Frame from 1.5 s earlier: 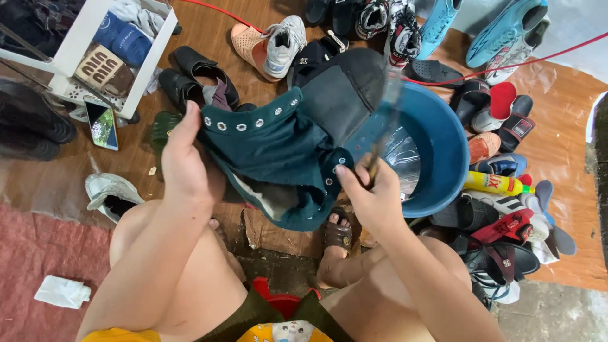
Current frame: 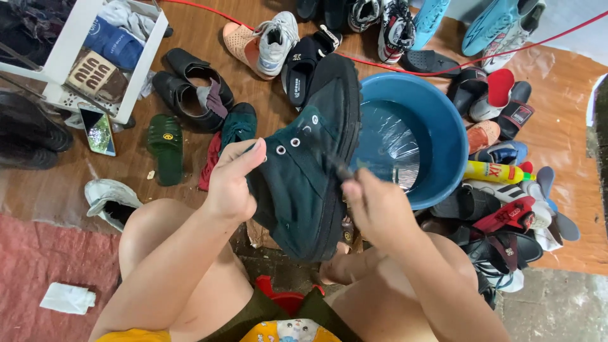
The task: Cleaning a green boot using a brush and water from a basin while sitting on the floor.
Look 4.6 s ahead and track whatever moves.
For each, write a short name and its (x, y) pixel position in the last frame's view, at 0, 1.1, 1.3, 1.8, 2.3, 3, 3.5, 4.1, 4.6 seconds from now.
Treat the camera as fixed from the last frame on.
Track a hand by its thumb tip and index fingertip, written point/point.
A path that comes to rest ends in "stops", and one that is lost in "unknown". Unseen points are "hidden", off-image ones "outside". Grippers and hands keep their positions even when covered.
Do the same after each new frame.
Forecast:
dark green canvas high-top boot: (309, 161) (298, 150) (293, 142) (283, 141) (277, 144) (252, 140) (263, 135) (276, 144) (276, 154)
black toothbrush: (338, 168) (330, 179) (308, 187) (382, 131) (385, 175) (374, 183) (415, 175) (355, 135) (314, 166)
left hand: (258, 141)/(267, 162) (268, 131)/(304, 138) (264, 129)/(300, 133) (240, 124)/(274, 129) (223, 128)/(261, 132) (207, 121)/(234, 120) (203, 119)/(241, 117) (222, 123)/(257, 127) (211, 131)/(248, 132)
right hand: (352, 184)/(354, 198) (335, 190)/(357, 198) (328, 200)/(348, 203) (389, 159)/(389, 172) (405, 179)/(409, 181) (385, 186)/(385, 191) (432, 177)/(430, 179) (371, 145)/(376, 139) (338, 165)/(346, 175)

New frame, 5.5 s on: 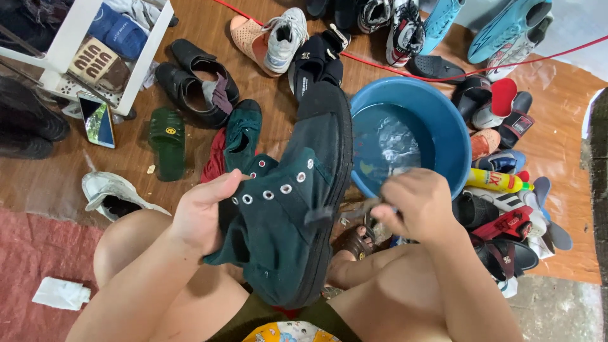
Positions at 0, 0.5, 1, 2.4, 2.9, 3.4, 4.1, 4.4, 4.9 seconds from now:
dark green canvas high-top boot: (290, 204) (284, 202) (279, 203) (286, 169) (290, 171) (272, 172) (264, 180) (247, 174) (262, 161)
black toothbrush: (353, 211) (331, 224) (341, 201) (323, 202) (306, 200) (382, 143) (376, 191) (382, 196) (415, 167)
left hand: (229, 175)/(249, 188) (216, 171)/(238, 186) (220, 178)/(241, 191) (249, 152)/(286, 152) (254, 148)/(291, 149) (272, 154)/(270, 159) (256, 166)/(249, 174) (243, 160)/(234, 169) (234, 152)/(250, 162)
right hand: (370, 212)/(389, 204) (351, 223)/(364, 222) (364, 206)/(383, 213) (337, 212)/(354, 216) (328, 213)/(341, 222) (390, 167)/(395, 156) (388, 198)/(387, 201) (395, 200)/(395, 203) (424, 169)/(433, 189)

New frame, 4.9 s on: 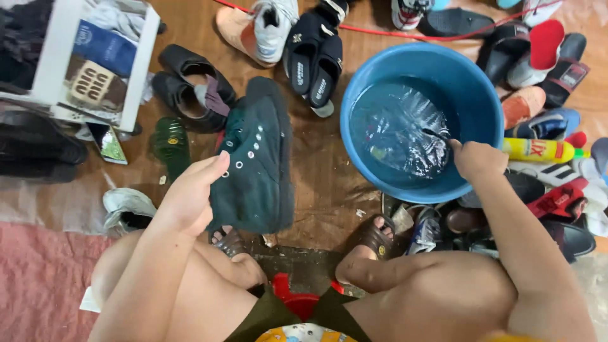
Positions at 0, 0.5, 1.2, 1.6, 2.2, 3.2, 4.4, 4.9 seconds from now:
dark green canvas high-top boot: (255, 161) (272, 180) (271, 201) (276, 186) (269, 193) (268, 154) (320, 165) (325, 193)
black toothbrush: (445, 139) (309, 194) (320, 201) (319, 236) (323, 198) (335, 169) (336, 93) (355, 56)
left hand: (221, 156)/(242, 163) (221, 150)/(244, 155) (234, 164)/(248, 175) (235, 159)/(242, 163) (237, 149)/(242, 148) (239, 123)/(247, 126) (313, 189)/(316, 148) (300, 192)/(313, 202)
right hand: (455, 140)/(467, 161) (341, 200)/(361, 209) (349, 206)/(370, 202) (330, 237)/(361, 231) (344, 199)/(365, 202) (345, 177)/(364, 187) (339, 98)/(355, 142) (346, 89)/(353, 109)

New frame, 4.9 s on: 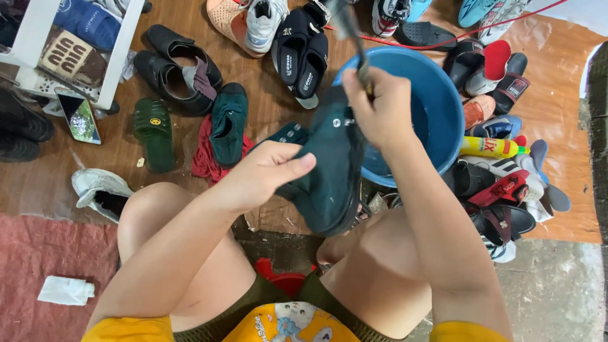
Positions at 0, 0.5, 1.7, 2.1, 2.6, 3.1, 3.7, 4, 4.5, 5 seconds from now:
dark green canvas high-top boot: (328, 166) (300, 181) (285, 159) (255, 156) (255, 144) (262, 149) (283, 169) (275, 180) (276, 195) (265, 168)
black toothbrush: (357, 48) (336, 135) (358, 137) (402, 163) (368, 165) (365, 155) (357, 130) (311, 164) (314, 177) (315, 206)
left hand: (308, 163)/(317, 175) (275, 164)/(286, 172) (257, 121)/(268, 128) (236, 114)/(238, 120) (227, 113)/(240, 117) (245, 113)/(247, 116) (268, 126)/(274, 138) (258, 140)/(272, 154) (268, 144)/(282, 158) (249, 129)/(266, 142)
right hand: (348, 75)/(352, 95) (357, 130)/(377, 151) (369, 141)/(385, 155) (408, 172)/(410, 173) (380, 172)/(379, 174) (429, 174)/(439, 176) (384, 144)/(375, 161) (339, 164)/(339, 172) (341, 175)/(340, 179) (338, 198)/(337, 200)

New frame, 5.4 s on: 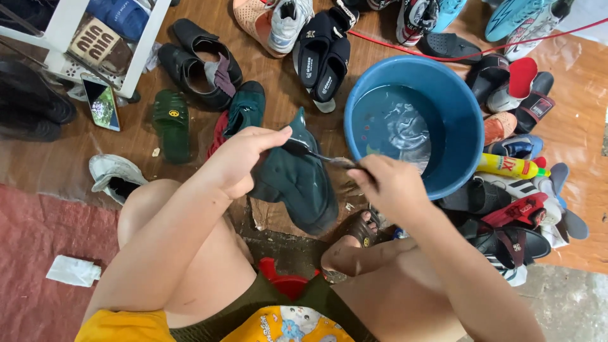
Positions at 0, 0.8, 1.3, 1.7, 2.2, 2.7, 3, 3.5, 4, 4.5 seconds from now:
dark green canvas high-top boot: (299, 181) (296, 165) (298, 184) (288, 158) (271, 159) (276, 152) (283, 150) (288, 154) (279, 159) (287, 155)
black toothbrush: (329, 159) (324, 182) (321, 192) (333, 193) (405, 132) (394, 175) (394, 170) (415, 150) (450, 151) (428, 96)
left hand: (289, 130)/(299, 141) (291, 123)/(300, 137) (304, 143)/(310, 151) (292, 129)/(300, 140) (266, 116)/(270, 124) (256, 123)/(258, 133) (260, 124)/(266, 136) (280, 121)/(282, 128) (271, 124)/(276, 131) (276, 110)/(283, 117)
right hand: (351, 171)/(358, 170) (351, 184)/(361, 180) (341, 189)/(356, 186) (350, 193)/(359, 190) (411, 156)/(415, 151) (411, 183)/(409, 185) (410, 181)/(407, 182) (434, 148)/(437, 165) (457, 145)/(466, 163) (413, 135)/(424, 136)

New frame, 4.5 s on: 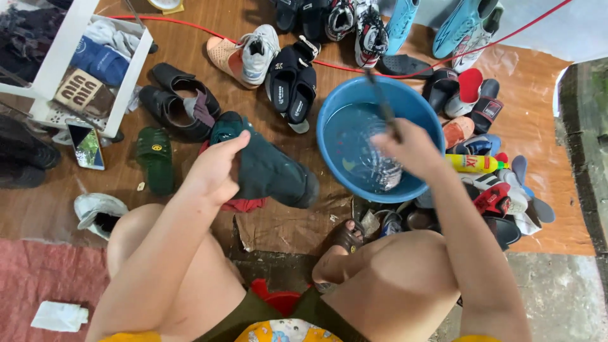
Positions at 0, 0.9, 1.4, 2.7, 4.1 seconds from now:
dark green canvas high-top boot: (264, 169) (284, 162) (292, 166) (274, 140) (266, 137)
black toothbrush: (384, 105) (320, 161) (348, 124) (284, 182) (358, 109)
left hand: (250, 130)/(257, 136) (257, 116)/(270, 126) (275, 143)/(286, 151) (234, 113)/(247, 127) (223, 102)/(248, 100)
right hand: (375, 140)/(387, 140) (304, 175)/(317, 161) (314, 167)/(346, 162) (305, 192)/(323, 194) (322, 161)/(319, 137)

